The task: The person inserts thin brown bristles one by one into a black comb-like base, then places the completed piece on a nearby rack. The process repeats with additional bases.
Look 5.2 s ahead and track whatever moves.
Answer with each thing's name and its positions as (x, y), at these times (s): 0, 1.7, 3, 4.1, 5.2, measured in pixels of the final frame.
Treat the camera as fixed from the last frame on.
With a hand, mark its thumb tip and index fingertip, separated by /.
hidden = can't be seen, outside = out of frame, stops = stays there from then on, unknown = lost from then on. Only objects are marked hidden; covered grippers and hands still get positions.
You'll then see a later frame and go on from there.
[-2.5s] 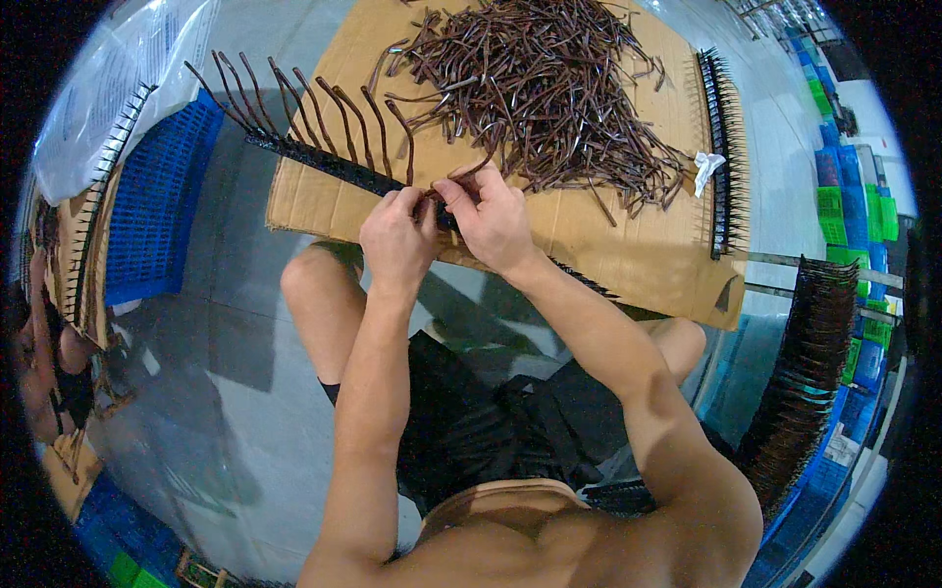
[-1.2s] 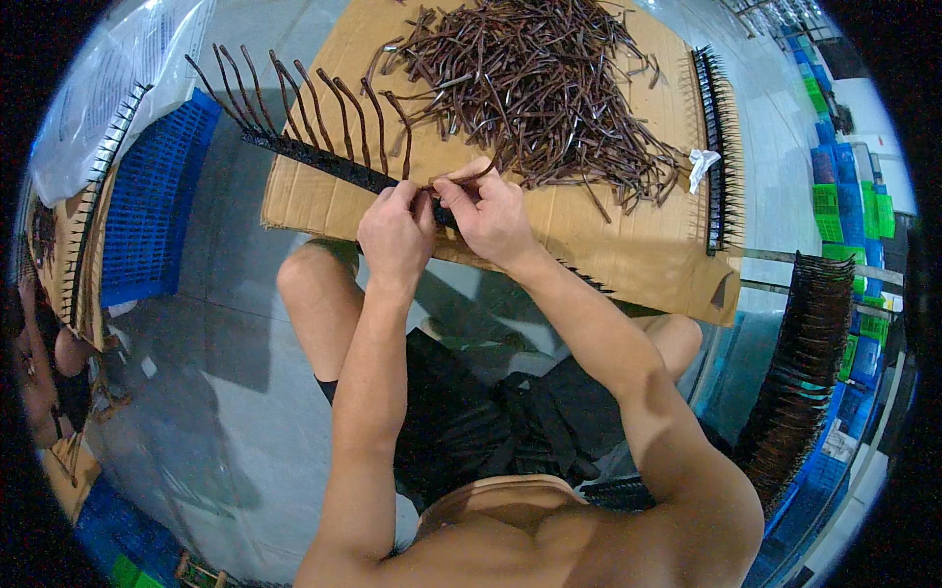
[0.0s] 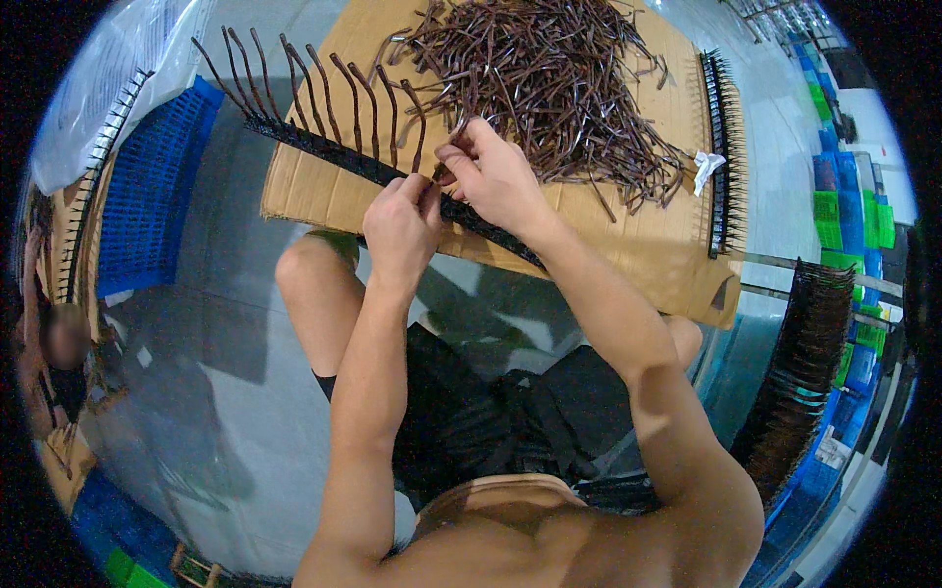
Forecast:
black comb-like base: (415, 191) (410, 191) (402, 185) (393, 182) (377, 176)
thin brown bristle: (449, 154) (417, 125) hidden hidden hidden
left hand: (435, 188)/(428, 187) (414, 184)/(403, 183) (413, 188)/(403, 189) (425, 190)/(416, 194) (421, 186)/(408, 189)
right hand: (443, 149)/(455, 148) (520, 101)/(509, 92) (531, 120)/(526, 109) (520, 128)/(510, 118) (472, 143)/(476, 133)

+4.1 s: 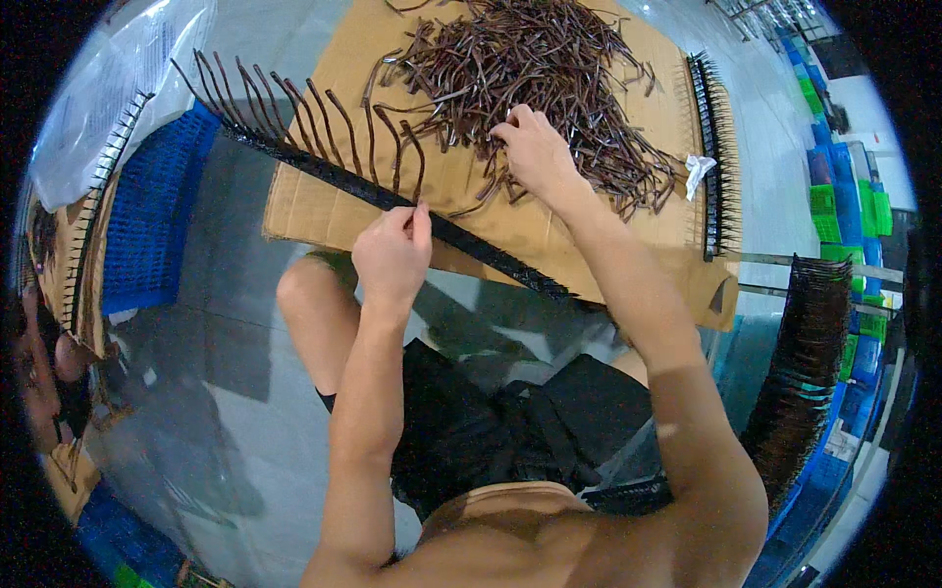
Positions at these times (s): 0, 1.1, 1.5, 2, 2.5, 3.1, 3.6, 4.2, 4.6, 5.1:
black comb-like base: (389, 203) (373, 197) (371, 196) (364, 193) (362, 191) (363, 192) (355, 187) (359, 191) (354, 185) (345, 185)
thin brown bristle: hidden hidden (485, 137) (468, 168) (456, 173) (426, 151) (401, 149) (389, 145) (367, 130) (343, 129)
thin brown bristle: hidden hidden hidden hidden hidden (506, 147) (465, 169) (426, 165) (426, 160) (404, 154)
thin brown bristle: hidden hidden hidden hidden hidden hidden hidden hidden (491, 186) (474, 171)
right hand: (510, 144)/(499, 135) (463, 162)/(467, 151) (482, 157)/(486, 152) (439, 193)/(447, 185) (433, 201)/(444, 195) (507, 151)/(515, 141) (444, 187)/(450, 184) (447, 193)/(443, 179) (503, 184)/(500, 176) (453, 190)/(453, 188)

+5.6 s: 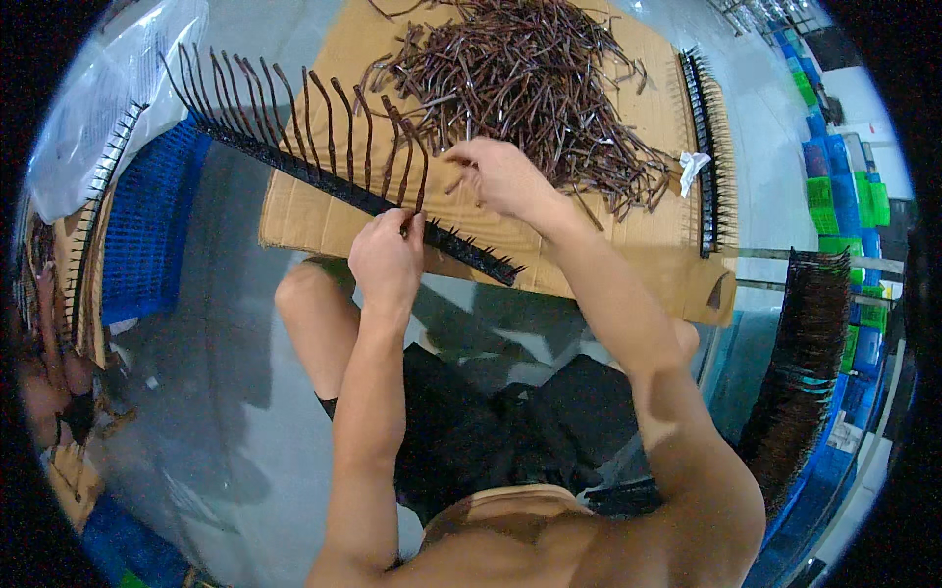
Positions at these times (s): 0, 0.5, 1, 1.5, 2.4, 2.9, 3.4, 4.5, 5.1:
thin brown bristle: hidden (470, 173) (473, 180) (459, 178) (444, 179) (441, 180) (415, 167) hidden hidden
thin brown bristle: hidden hidden hidden hidden (485, 189) (490, 192) (444, 174) (405, 168) (392, 159)
thin brown bristle: hidden hidden hidden hidden hidden hidden (449, 127) (432, 175) (441, 168)
left hand: (416, 216)/(407, 221) (436, 222)/(427, 219) (435, 223)/(427, 226) (435, 224)/(425, 225) (447, 235)/(436, 237) (449, 235)/(439, 239) (429, 222)/(420, 222) (441, 229)/(434, 218) (444, 228)/(439, 217)
right hand: (460, 177)/(452, 166) (480, 160)/(474, 150) (455, 196)/(452, 194) (446, 208)/(447, 201) (468, 206)/(478, 185) (464, 212)/(467, 207) (444, 129)/(455, 116) (455, 212)/(457, 203) (464, 210)/(467, 202)

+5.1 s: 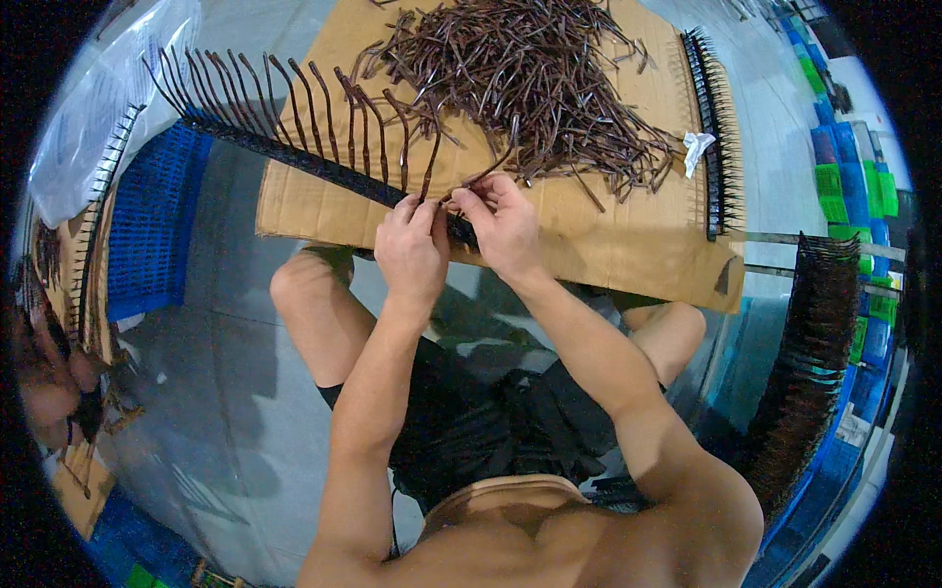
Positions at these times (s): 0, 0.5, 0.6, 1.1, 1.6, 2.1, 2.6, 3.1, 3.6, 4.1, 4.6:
thin brown bristle: (434, 151) (421, 167) (421, 163) hidden hidden hidden hidden hidden hidden hidden hidden
thin brown bristle: (493, 165) (448, 174) (447, 170) (456, 162) (451, 159) (430, 158) (422, 160) (415, 163) hidden hidden hidden
thin brown bristle: hidden hidden hidden (481, 153) (488, 175) (463, 161) (453, 168) (444, 169) (424, 173) hidden hidden
thin brown bristle: hidden hidden hidden hidden hidden (509, 135) (502, 182) (500, 175) (448, 180) (425, 192) (449, 181)
thin brown bristle: hidden hidden hidden hidden hidden (491, 160) (491, 160) (491, 160) (491, 160) (491, 160) (506, 196)
left hand: (440, 211)/(434, 201) (450, 228)/(437, 216) (458, 230)/(444, 216) (461, 224)/(451, 215) (456, 219)/(446, 222) (440, 220)/(439, 208) (452, 224)/(445, 214) (450, 226)/(442, 216) (458, 246)/(444, 236) (465, 235)/(456, 229) (465, 236)/(460, 231)
right hand: (458, 193)/(463, 185) (447, 208)/(444, 197) (456, 206)/(447, 197) (475, 166)/(484, 162) (462, 204)/(468, 198) (520, 141)/(507, 133) (485, 194)/(485, 188) (470, 209)/(471, 203) (453, 220)/(451, 213) (493, 197)/(501, 189) (475, 227)/(479, 219)

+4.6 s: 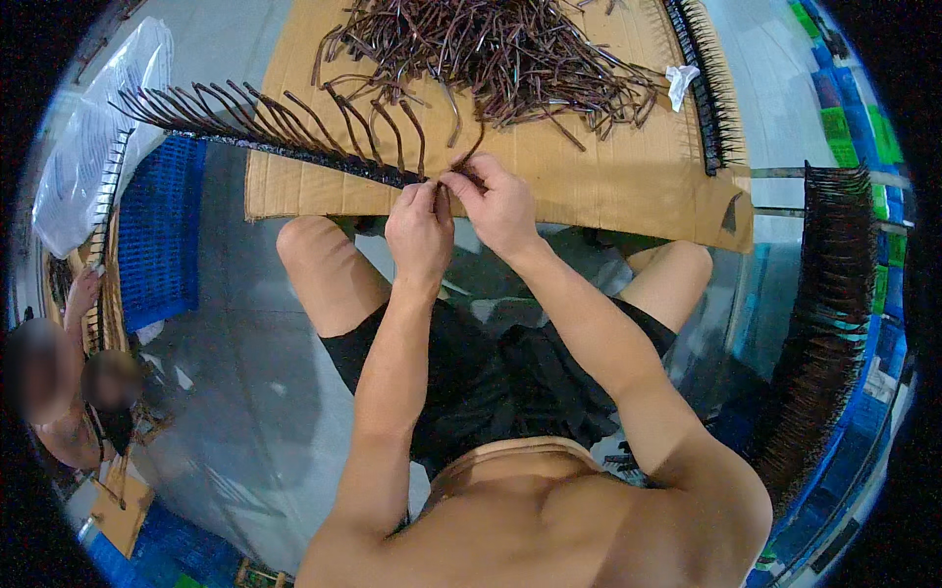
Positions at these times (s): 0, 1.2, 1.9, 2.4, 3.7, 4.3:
black comb-like base: (302, 154) (785, 253) hidden hidden hidden hidden
left hand: (443, 189)/(439, 185) (448, 122)/(435, 79) unknown
right hand: (448, 177)/(453, 170) (843, 298)/(833, 267) unknown

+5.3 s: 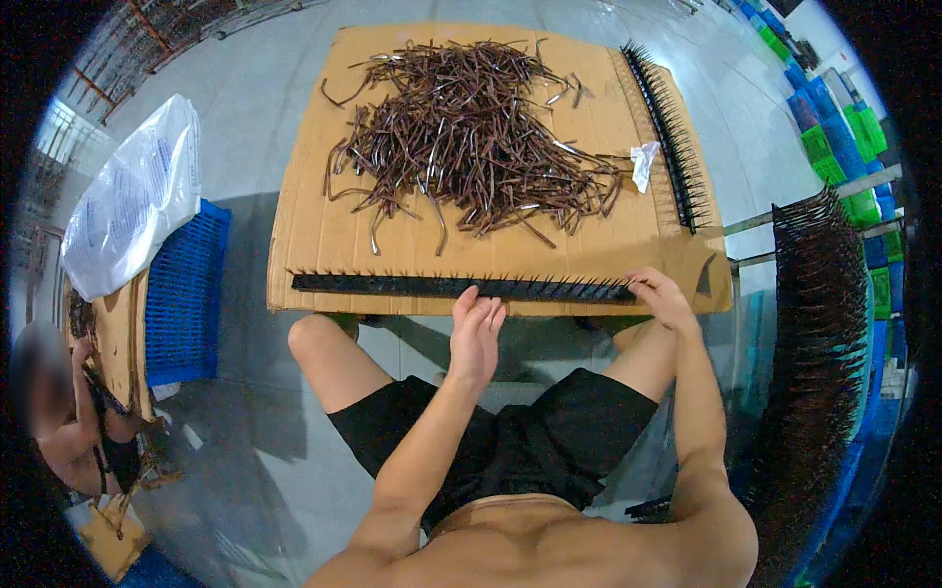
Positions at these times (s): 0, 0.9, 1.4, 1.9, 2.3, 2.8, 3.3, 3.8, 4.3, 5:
black comb-like base: (468, 288) (499, 285) (524, 285) (519, 283) (508, 282) (516, 280) (514, 277) (496, 278) (493, 274) (483, 275)
thin brown bristle: (443, 228) (443, 228) (443, 228) (409, 215) (400, 210) (385, 227) (364, 239) (356, 225) (353, 225) (342, 222)
left hand: (480, 300)/(479, 287) (347, 273)/(349, 260) (390, 273)/(379, 268) (387, 268)/(380, 266) (388, 267)/(382, 269) (385, 263)/(381, 265) (384, 268)/(379, 267) (392, 265)/(381, 261) stops
right hand: (633, 288)/(630, 280) (455, 141)/(497, 144) (482, 185)/(476, 174) (433, 248)/(430, 238) (404, 231)/(408, 224) (381, 252)/(384, 243) (381, 266)/(379, 257) (391, 236)/(395, 225) (387, 247)/(389, 237) (403, 196)/(395, 191)

